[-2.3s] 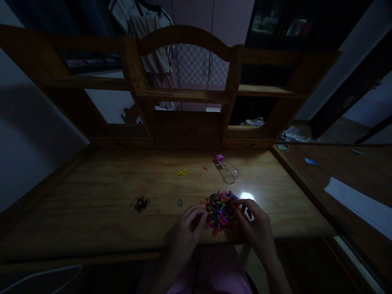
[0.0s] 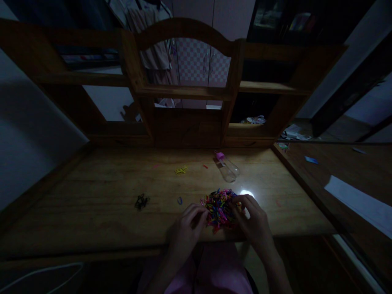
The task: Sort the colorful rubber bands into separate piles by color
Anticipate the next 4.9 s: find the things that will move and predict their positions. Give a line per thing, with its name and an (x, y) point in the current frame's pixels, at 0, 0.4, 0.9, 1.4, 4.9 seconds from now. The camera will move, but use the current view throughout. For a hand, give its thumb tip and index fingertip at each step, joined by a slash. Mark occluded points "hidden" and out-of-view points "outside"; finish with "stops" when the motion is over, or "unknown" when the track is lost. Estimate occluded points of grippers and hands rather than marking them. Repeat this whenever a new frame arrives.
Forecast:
small bunch of black rubber bands: hidden hidden hidden (207, 226) (127, 208)
left hand: (206, 213)/(209, 216) (207, 213)/(209, 215) (204, 212)/(206, 212) (209, 218)/(220, 210) (211, 213)/(214, 206)
right hand: (236, 206)/(232, 204) (227, 208)/(226, 209) (237, 201)/(235, 203) (221, 229)/(220, 232) (278, 210)/(272, 198)

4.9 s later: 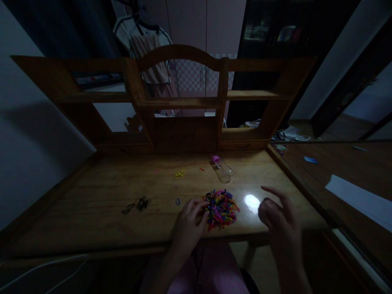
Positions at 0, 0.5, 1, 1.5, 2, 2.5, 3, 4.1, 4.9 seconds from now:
small bunch of black rubber bands: hidden hidden hidden hidden hidden hidden hidden (217, 197) (156, 203)
left hand: (206, 211)/(209, 204) (212, 200)/(212, 199) (208, 198)/(210, 198) (209, 199)/(213, 197) (209, 196)/(215, 196) (211, 199)/(216, 201) (208, 195)/(211, 198) (216, 198)/(216, 195) unknown
right hand: (263, 203)/(259, 193) (250, 200)/(247, 195) (250, 201)/(246, 198) (249, 201)/(246, 199) (249, 202)/(246, 200) (249, 202)/(245, 200) (249, 202)/(245, 198) (224, 205)/(221, 200) (227, 207)/(224, 206)

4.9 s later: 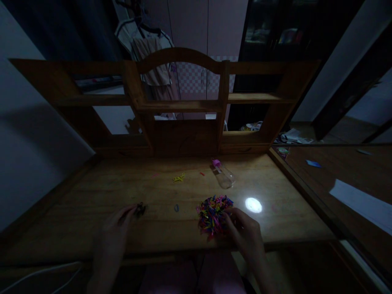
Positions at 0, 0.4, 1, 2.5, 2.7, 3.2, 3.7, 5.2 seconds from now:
small bunch of black rubber bands: (153, 211) (129, 212) (129, 213) (129, 213) hidden hidden hidden hidden
small bunch of yellow rubber bands: hidden hidden hidden hidden hidden hidden (206, 203) (176, 176)
right hand: (227, 216)/(225, 214) (226, 216)/(223, 215) (231, 217)/(228, 215) (233, 219)/(230, 216) (231, 216)/(227, 208) (227, 209)/(225, 209) (229, 203)/(227, 204) (246, 207)/(241, 205)

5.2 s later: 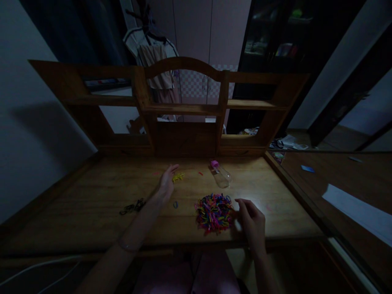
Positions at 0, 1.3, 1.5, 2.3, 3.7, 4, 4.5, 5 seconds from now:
bunch of pink rubber bands: hidden hidden hidden hidden (195, 217) (207, 215) (181, 222) (188, 215)
left hand: (173, 166)/(178, 166) (218, 219)/(219, 219) (216, 217)/(220, 215) (211, 203)/(210, 204) (196, 205)/(205, 199) (205, 205)/(213, 204) (187, 204)/(186, 206) (189, 202)/(196, 194)
right hand: (241, 203)/(237, 202) (239, 203)/(236, 203) (239, 202)/(236, 203) (240, 204)/(236, 204) (228, 204)/(225, 204) (217, 210)/(211, 205) (218, 204)/(213, 201) (218, 199)/(218, 200)

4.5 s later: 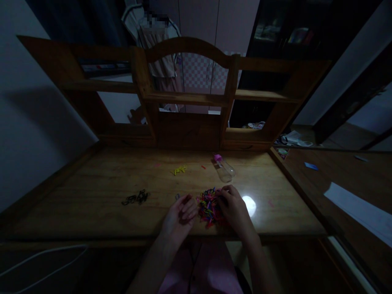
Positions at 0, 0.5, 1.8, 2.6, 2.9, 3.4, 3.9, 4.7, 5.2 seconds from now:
bunch of pink rubber bands: (183, 215) (190, 208) (180, 207) (184, 210) (187, 209) (185, 213) (179, 208) (185, 210) (193, 209)
left hand: (189, 198)/(189, 199) (191, 195)/(198, 188) (182, 197)/(187, 191) (185, 198)/(189, 194) (188, 199)/(191, 193) (185, 204)/(187, 197) (180, 201)/(179, 197) (189, 202)/(193, 190) (195, 198)/(197, 194)
right hand: (220, 198)/(215, 195) (221, 194)/(220, 195) (238, 222)/(236, 220) (242, 215)/(241, 209) (242, 210)/(241, 205) (218, 205)/(212, 202) (214, 205)/(208, 204) (222, 200)/(218, 193) (205, 204)/(203, 197)

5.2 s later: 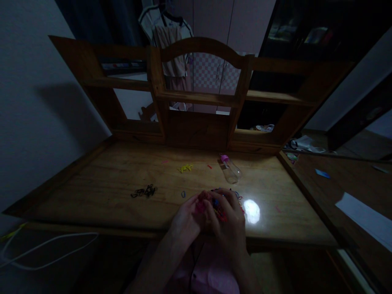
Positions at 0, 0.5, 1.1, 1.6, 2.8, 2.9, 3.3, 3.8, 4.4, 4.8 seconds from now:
bunch of pink rubber bands: (200, 207) (176, 179) (160, 161) stops
small bunch of blue rubber bands: hidden hidden hidden hidden hidden hidden (216, 199) (205, 190) (186, 193) (185, 193)
right hand: (212, 203)/(210, 195) (260, 202)/(257, 202) (260, 203)/(257, 203) (260, 202)/(257, 203) (255, 203)/(254, 203) stops

